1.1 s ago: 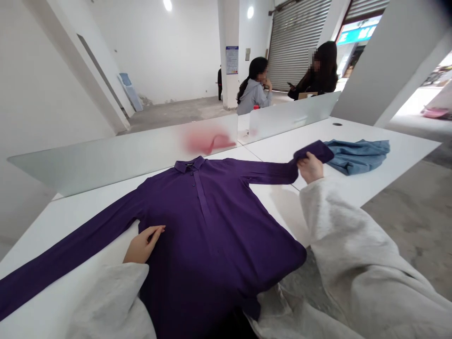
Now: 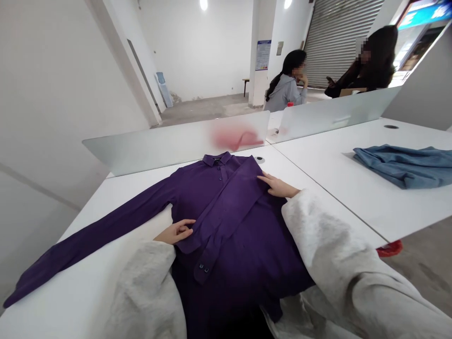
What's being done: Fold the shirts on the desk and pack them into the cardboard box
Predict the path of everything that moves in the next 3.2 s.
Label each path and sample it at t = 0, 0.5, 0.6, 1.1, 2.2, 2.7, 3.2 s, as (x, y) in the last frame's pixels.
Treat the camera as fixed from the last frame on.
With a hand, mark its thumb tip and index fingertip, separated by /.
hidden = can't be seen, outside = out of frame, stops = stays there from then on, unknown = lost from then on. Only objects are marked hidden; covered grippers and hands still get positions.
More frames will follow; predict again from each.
right hand: (268, 189)/(256, 177) (278, 183)/(269, 174) (277, 183)/(266, 175) (258, 175)/(257, 170) (248, 170)/(248, 163) (249, 172)/(249, 166) (244, 169)/(249, 162)

